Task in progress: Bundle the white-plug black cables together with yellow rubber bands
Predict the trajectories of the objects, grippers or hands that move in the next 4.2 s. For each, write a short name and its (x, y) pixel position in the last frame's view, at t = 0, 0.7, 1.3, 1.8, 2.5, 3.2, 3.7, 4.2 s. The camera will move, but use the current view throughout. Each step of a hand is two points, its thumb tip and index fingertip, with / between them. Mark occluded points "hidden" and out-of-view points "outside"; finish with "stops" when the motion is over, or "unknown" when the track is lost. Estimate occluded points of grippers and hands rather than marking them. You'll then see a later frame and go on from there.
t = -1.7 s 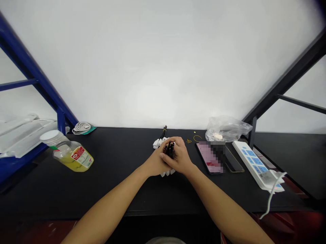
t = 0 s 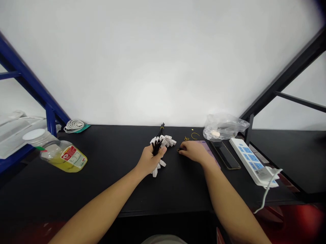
bundle of white-plug black cables: (156, 155) (158, 155) (158, 154) (155, 151) (156, 152) (157, 162) (157, 164) hidden
yellow rubber band: (179, 150) (168, 147) (168, 152) (169, 155) (148, 179) (173, 161) (171, 156) hidden
left hand: (165, 147)/(158, 157) (168, 148)/(166, 151) (164, 148)/(162, 153) (161, 148)/(159, 153) (163, 147)/(162, 150) (170, 155)/(169, 156) (170, 168)/(171, 152) unknown
right hand: (181, 151)/(182, 150) (169, 147)/(170, 150) (173, 146)/(174, 149) (178, 172)/(175, 166) (116, 223)/(126, 219) (184, 157)/(186, 153) (185, 144)/(181, 142) (143, 171)/(144, 165)

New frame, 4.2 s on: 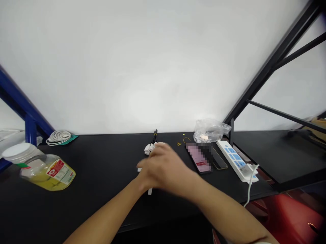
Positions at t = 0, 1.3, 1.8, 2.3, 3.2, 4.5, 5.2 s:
bundle of white-plug black cables: hidden (160, 167) (158, 168) (156, 170) (155, 170) (136, 141) (139, 147)
bundle of white-plug black cables: (153, 143) (153, 143) (153, 143) (153, 143) (153, 143) (155, 146) (154, 152)
yellow rubber band: hidden hidden hidden hidden (157, 163) (136, 131) (134, 135)
yellow rubber band: (155, 134) (155, 134) (155, 134) (155, 134) (155, 134) (153, 133) (153, 141)
right hand: (141, 178)/(141, 172) (156, 163)/(157, 157) (151, 156)/(157, 159) (157, 171)/(156, 174) (161, 163)/(162, 163) (156, 144)/(158, 145) (158, 159)/(157, 150)

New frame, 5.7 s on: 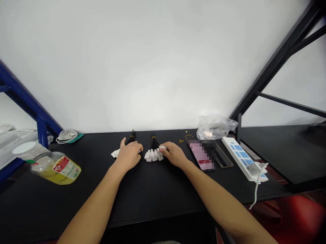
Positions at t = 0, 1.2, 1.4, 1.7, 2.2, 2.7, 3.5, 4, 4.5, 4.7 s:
bundle of white-plug black cables: (154, 148) (156, 148) (155, 148) (156, 148) (155, 148) (155, 148) (153, 151) (149, 155) (154, 164) (155, 166)
yellow rubber band: (153, 138) (153, 137) (153, 137) (153, 137) (153, 137) (153, 137) (153, 138) (149, 140) (155, 147) (156, 149)
left hand: (135, 154)/(142, 153) (160, 162)/(153, 147) (158, 162)/(152, 147) (157, 163)/(152, 147) (157, 163)/(153, 148) (159, 161)/(153, 147) (150, 141)/(151, 146) (154, 148)/(153, 149) (158, 155)/(160, 151) (163, 161)/(163, 153)
right hand: (159, 149)/(159, 147) (159, 154)/(158, 147) (159, 154)/(158, 147) (160, 154)/(158, 147) (160, 154)/(158, 147) (159, 154)/(158, 147) (160, 163)/(156, 154) (151, 177)/(150, 166) (161, 151)/(159, 148) (159, 153)/(157, 150)

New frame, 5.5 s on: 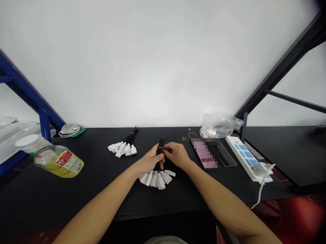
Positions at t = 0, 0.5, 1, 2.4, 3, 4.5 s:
bundle of white-plug black cables: (126, 143) (126, 143) (126, 143) (126, 143) (126, 144) (159, 164)
bundle of white-plug black cables: (158, 166) (158, 164) (158, 167) (161, 144) stops
yellow rubber band: (133, 133) (133, 133) (133, 133) (133, 133) hidden (163, 146)
yellow rubber band: (160, 148) (159, 147) (161, 148) (176, 146) hidden hidden
left hand: (164, 153)/(165, 147) (164, 154)/(164, 149) (165, 158)/(166, 149) (163, 138)/(162, 135) (140, 128)/(132, 124) (165, 154)/(164, 158)
right hand: (164, 150)/(162, 150) (163, 150)/(161, 150) (164, 151)/(164, 151) (177, 146)/(177, 143) (176, 145)/(178, 144) (166, 149)/(164, 150)

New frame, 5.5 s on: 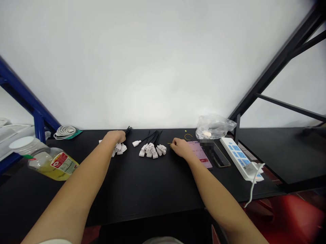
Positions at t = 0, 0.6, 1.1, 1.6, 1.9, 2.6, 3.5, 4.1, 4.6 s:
small bunch of white-plug black cables: hidden hidden hidden hidden hidden (157, 144) (152, 140) (159, 147) (159, 150)
left hand: (131, 137)/(128, 135) (155, 141)/(149, 142) (149, 141)/(146, 148) (151, 143)/(150, 141) (149, 143)/(150, 142) (155, 142)/(156, 140) (155, 144)/(155, 141) (165, 151)/(163, 148) (164, 151)/(166, 153)
right hand: (173, 144)/(173, 146) (174, 143)/(175, 145) (170, 144)/(174, 147) (167, 144)/(170, 147) (166, 144)/(169, 146) (163, 144)/(162, 144) (169, 139)/(168, 138) (164, 144)/(168, 147) (166, 143)/(165, 144)

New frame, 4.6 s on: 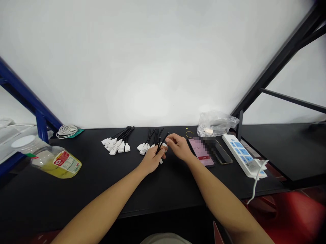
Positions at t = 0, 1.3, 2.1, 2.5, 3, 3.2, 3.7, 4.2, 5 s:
left hand: (165, 149)/(167, 151) (157, 140)/(161, 140) (162, 146)/(163, 153) (165, 147)/(166, 155) (164, 146)/(166, 154) (161, 144)/(165, 150) (157, 141)/(163, 143) (158, 142)/(161, 150) (167, 155)/(164, 161)
right hand: (167, 141)/(166, 142) (164, 148)/(166, 146) (165, 157)/(165, 158) (167, 147)/(165, 143) (163, 150)/(162, 147) (169, 144)/(167, 140) (164, 155)/(164, 152) (164, 157)/(163, 157) (161, 156)/(161, 153)

